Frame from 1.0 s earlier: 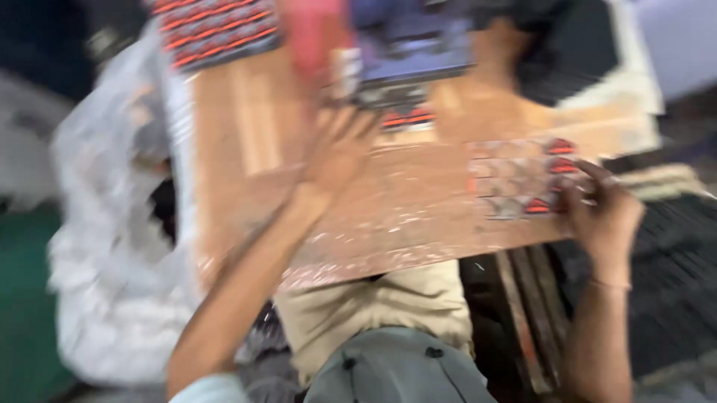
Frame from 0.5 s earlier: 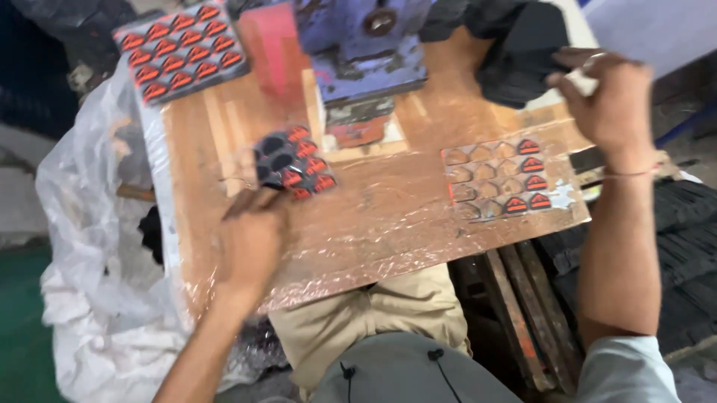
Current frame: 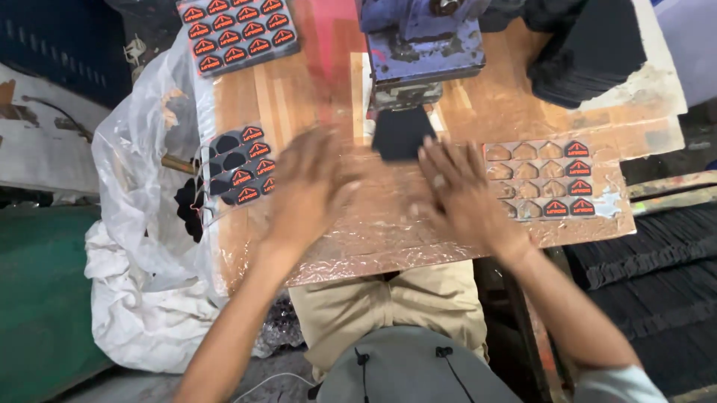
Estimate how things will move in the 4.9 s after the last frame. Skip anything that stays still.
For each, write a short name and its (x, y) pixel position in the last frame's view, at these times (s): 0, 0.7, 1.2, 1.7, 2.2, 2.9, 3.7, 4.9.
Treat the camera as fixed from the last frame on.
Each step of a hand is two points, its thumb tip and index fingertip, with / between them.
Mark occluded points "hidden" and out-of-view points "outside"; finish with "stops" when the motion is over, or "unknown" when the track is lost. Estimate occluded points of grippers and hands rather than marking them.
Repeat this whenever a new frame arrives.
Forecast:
clear sheet with orange logos: (233, 170) (233, 170) (233, 170) (233, 170) (233, 170) (233, 170) hidden (375, 349)
clear sheet with orange logos: (539, 179) (539, 179) (607, 198) (363, 155) (383, 92) (378, 89) (366, 92) (366, 92)
black fabric piece: (237, 168) (237, 168) (237, 168) (237, 168) (237, 168) (237, 168) hidden (377, 201)
black fabric piece: (403, 133) (401, 116) (403, 119) (404, 112) (404, 119) stops
left hand: (352, 184)/(332, 133) (391, 162)/(380, 121) (391, 163)/(384, 124) (394, 171)/(386, 124) (396, 165)/(379, 118) (399, 164)/(379, 113) (311, 160)/(276, 112) (386, 168)/(378, 190)
right hand: (411, 214)/(424, 156) (416, 164)/(421, 123) (647, 217)/(651, 211) (406, 160)/(394, 144) (441, 107)/(442, 91) (439, 108)/(438, 97) (465, 152)/(462, 126) (422, 324)/(410, 324)

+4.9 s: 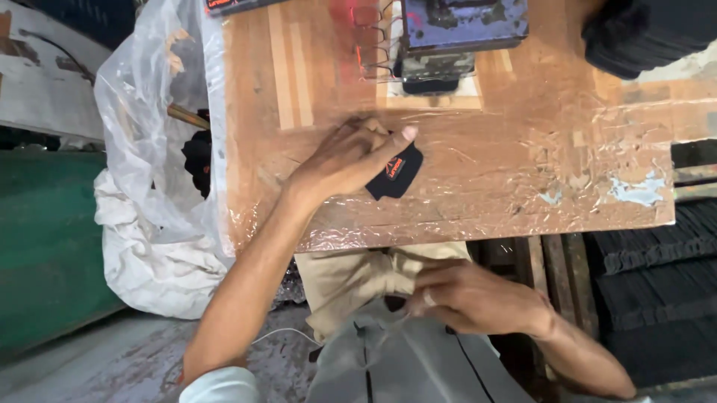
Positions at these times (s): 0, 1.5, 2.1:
clear sheet with orange logos: (381, 322) (582, 153) (582, 153)
clear sheet with orange logos: (387, 47) (330, 110) (242, 124)
black fabric piece: (430, 84) (348, 125) (256, 140)
black fabric piece: hidden outside (431, 103)
left hand: (407, 134)/(394, 158) (334, 175)/(344, 155) (376, 145)/(358, 91)
right hand: (430, 300)/(418, 300) (689, 45)/(704, 20) (432, 191)/(447, 131)

